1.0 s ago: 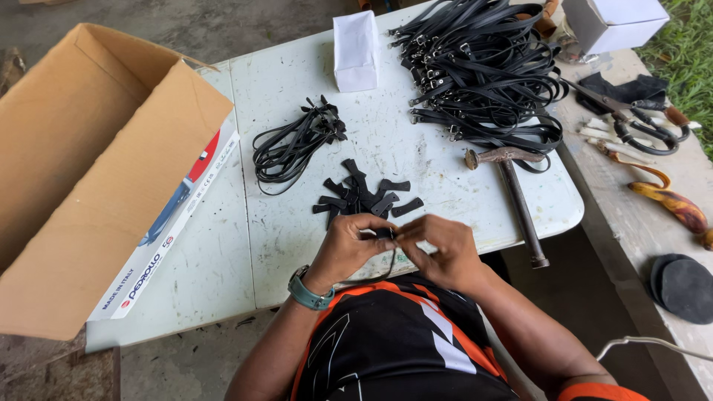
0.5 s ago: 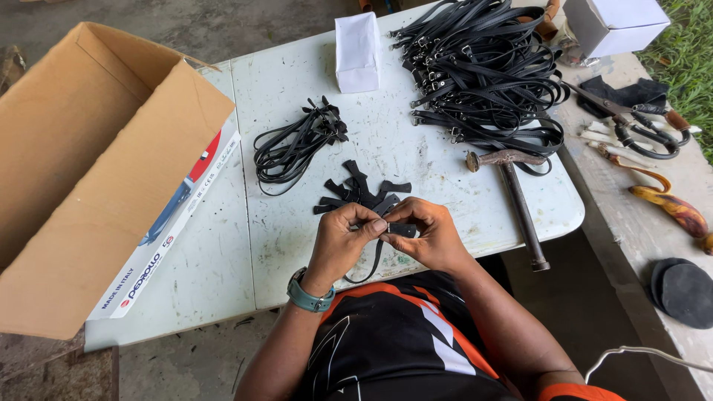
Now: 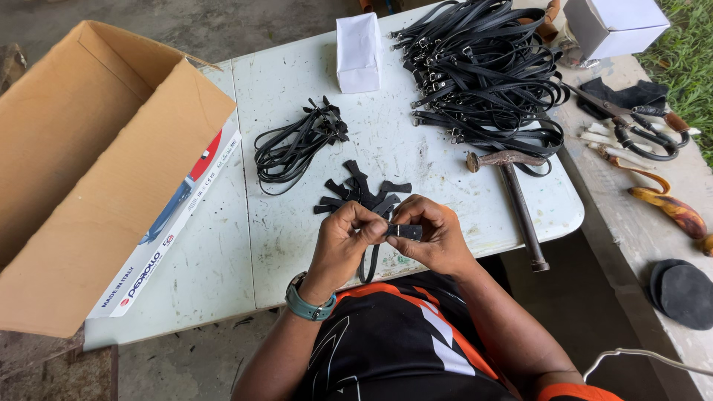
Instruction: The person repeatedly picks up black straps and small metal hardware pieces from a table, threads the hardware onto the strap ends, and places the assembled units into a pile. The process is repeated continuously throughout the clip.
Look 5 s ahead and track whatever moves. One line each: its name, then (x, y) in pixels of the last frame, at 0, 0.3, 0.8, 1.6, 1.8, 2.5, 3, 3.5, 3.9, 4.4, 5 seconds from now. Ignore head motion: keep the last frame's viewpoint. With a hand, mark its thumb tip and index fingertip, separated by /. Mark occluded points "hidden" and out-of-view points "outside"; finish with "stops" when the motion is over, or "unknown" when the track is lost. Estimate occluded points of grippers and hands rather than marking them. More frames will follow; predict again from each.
black strap loop with tab and metal ring: (379, 238) (381, 232) (373, 215) (377, 219) (377, 213) (381, 211) (380, 215) (378, 228) (396, 227) (402, 184) (417, 179)
left hand: (383, 223)/(380, 226) (384, 222)/(380, 220) (381, 225)/(383, 199) (364, 223)/(367, 226) (373, 223)/(371, 208) (376, 218)/(377, 212) (374, 216)/(378, 218) (380, 217)/(384, 192) (377, 207)/(375, 196) (383, 211)/(370, 184) (367, 198)/(370, 198)
right hand: (390, 245)/(400, 229) (391, 236)/(403, 220) (397, 224)/(394, 190) (399, 214)/(390, 201) (391, 209)/(387, 199) (398, 208)/(398, 206) (395, 210)/(394, 208) (403, 207)/(398, 196) (385, 217)/(387, 185) (401, 189)/(396, 194) (398, 188)/(389, 188)

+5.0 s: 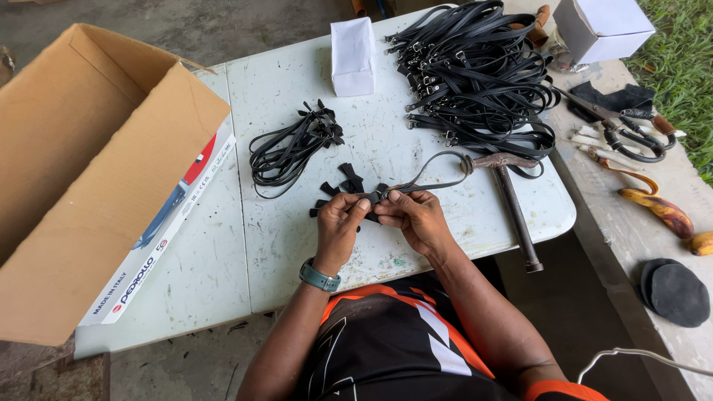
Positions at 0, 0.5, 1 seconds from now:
black strap loop with tab and metal ring: (414, 184) (423, 200) (422, 200)
right hand: (396, 192)/(387, 193) (408, 212)/(406, 185) (418, 193)/(422, 196)

